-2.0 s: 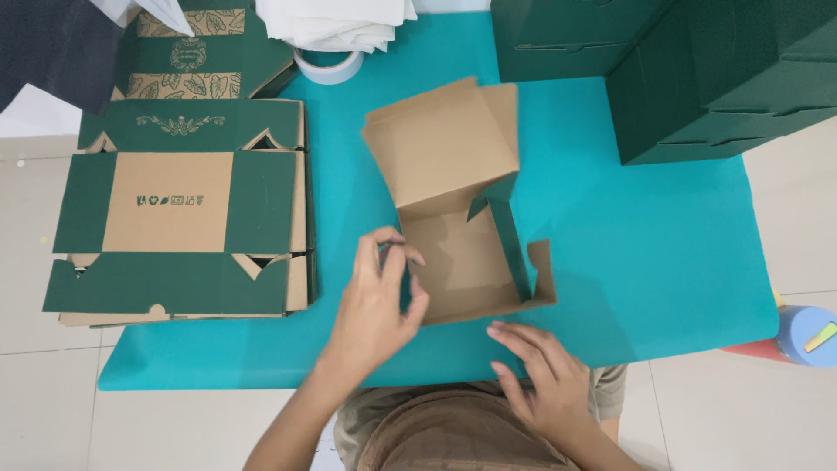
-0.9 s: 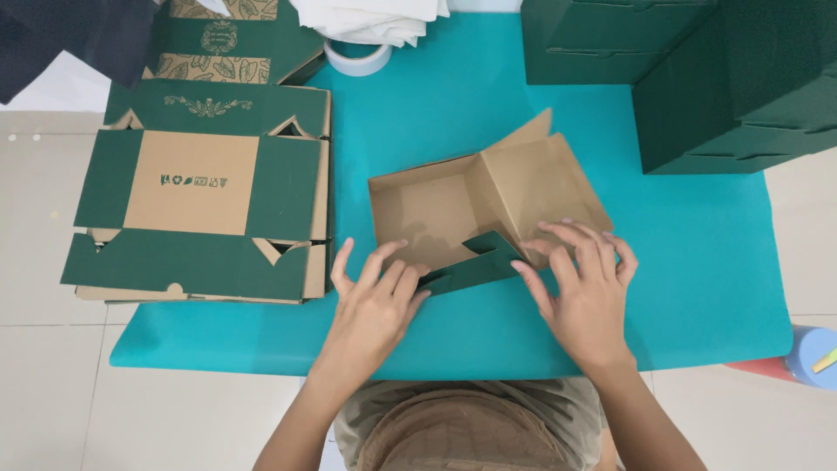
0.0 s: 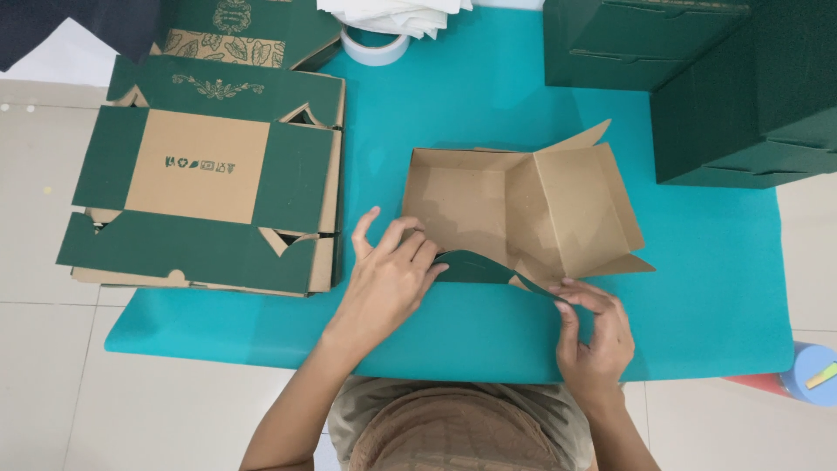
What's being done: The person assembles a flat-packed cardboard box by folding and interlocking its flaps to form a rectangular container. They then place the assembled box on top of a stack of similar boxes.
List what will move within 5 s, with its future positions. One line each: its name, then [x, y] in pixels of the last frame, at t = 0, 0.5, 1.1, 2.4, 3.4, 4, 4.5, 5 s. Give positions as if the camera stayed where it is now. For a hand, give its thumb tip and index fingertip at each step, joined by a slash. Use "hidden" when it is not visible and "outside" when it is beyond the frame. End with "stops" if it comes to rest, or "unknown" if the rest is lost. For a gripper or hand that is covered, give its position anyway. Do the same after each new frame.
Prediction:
left hand: [443, 262]/[431, 258] [444, 265]/[433, 260] [459, 289]/[447, 277] [447, 288]/[435, 294] [406, 289]/[403, 294] [425, 292]/[423, 291] [443, 286]/[443, 291] [396, 255]/[361, 214]
right hand: [566, 301]/[565, 301] [558, 299]/[561, 298] [522, 279]/[536, 284] [496, 280]/[481, 269] [506, 275]/[487, 279] [506, 278]/[482, 278] [509, 281]/[484, 280] [571, 257]/[545, 264]

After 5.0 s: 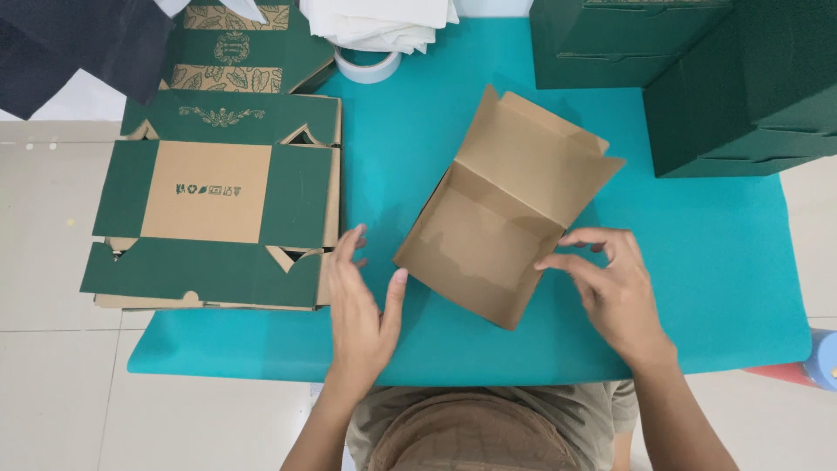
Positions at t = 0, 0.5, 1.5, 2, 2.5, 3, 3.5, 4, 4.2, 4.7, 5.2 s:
green cardboard box with leaf-patterned lid: [502, 216] [506, 235] [506, 233] [500, 232] [499, 233] [502, 239] [505, 225] [520, 246] [522, 261] [515, 273] [517, 272]
left hand: [395, 267]/[360, 229] [426, 282]/[402, 230] [435, 281]/[416, 223] [446, 241]/[430, 201] [432, 263]/[434, 207] [419, 127]/[426, 149] [419, 119]/[437, 85] [434, 188]/[447, 135] [430, 214]/[457, 187] [423, 306]/[454, 320] [435, 313]/[444, 284]
right hand: [571, 258]/[545, 266] [577, 276]/[578, 226] [576, 289]/[576, 232] [561, 247]/[575, 207] [551, 259]/[556, 209] [578, 163]/[589, 133] [579, 141]/[594, 73] [596, 195]/[638, 156] [594, 219]/[636, 196] [598, 305]/[608, 314] [608, 322]/[594, 286]

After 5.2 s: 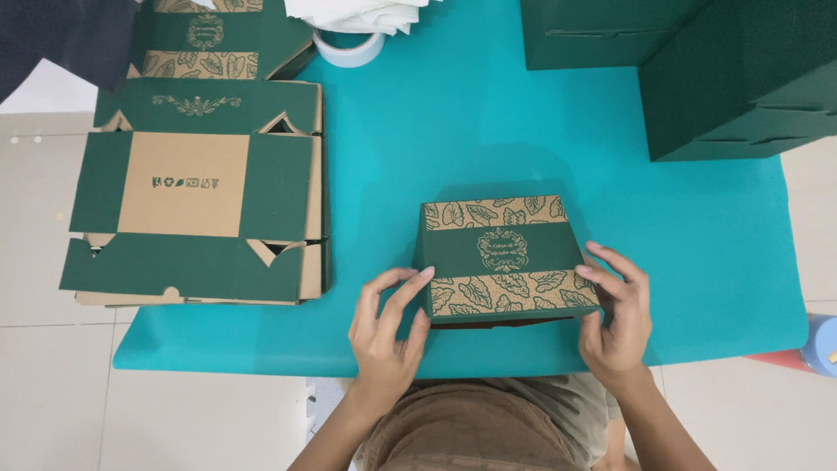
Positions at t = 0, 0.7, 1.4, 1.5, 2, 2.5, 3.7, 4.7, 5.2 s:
left hand: [416, 302]/[426, 272] [422, 310]/[426, 274] [425, 300]/[427, 270] [426, 303]/[427, 270] [428, 302]/[430, 266] [419, 319]/[438, 287] [455, 307]/[456, 314] [507, 284]/[476, 201] [485, 313]/[464, 231]
right hand: [596, 308]/[583, 271] [597, 303]/[580, 279] [592, 314]/[579, 277] [590, 312]/[579, 277] [598, 304]/[577, 281] [599, 332]/[575, 285] [558, 308]/[558, 303] [511, 280]/[530, 208] [526, 312]/[539, 246]

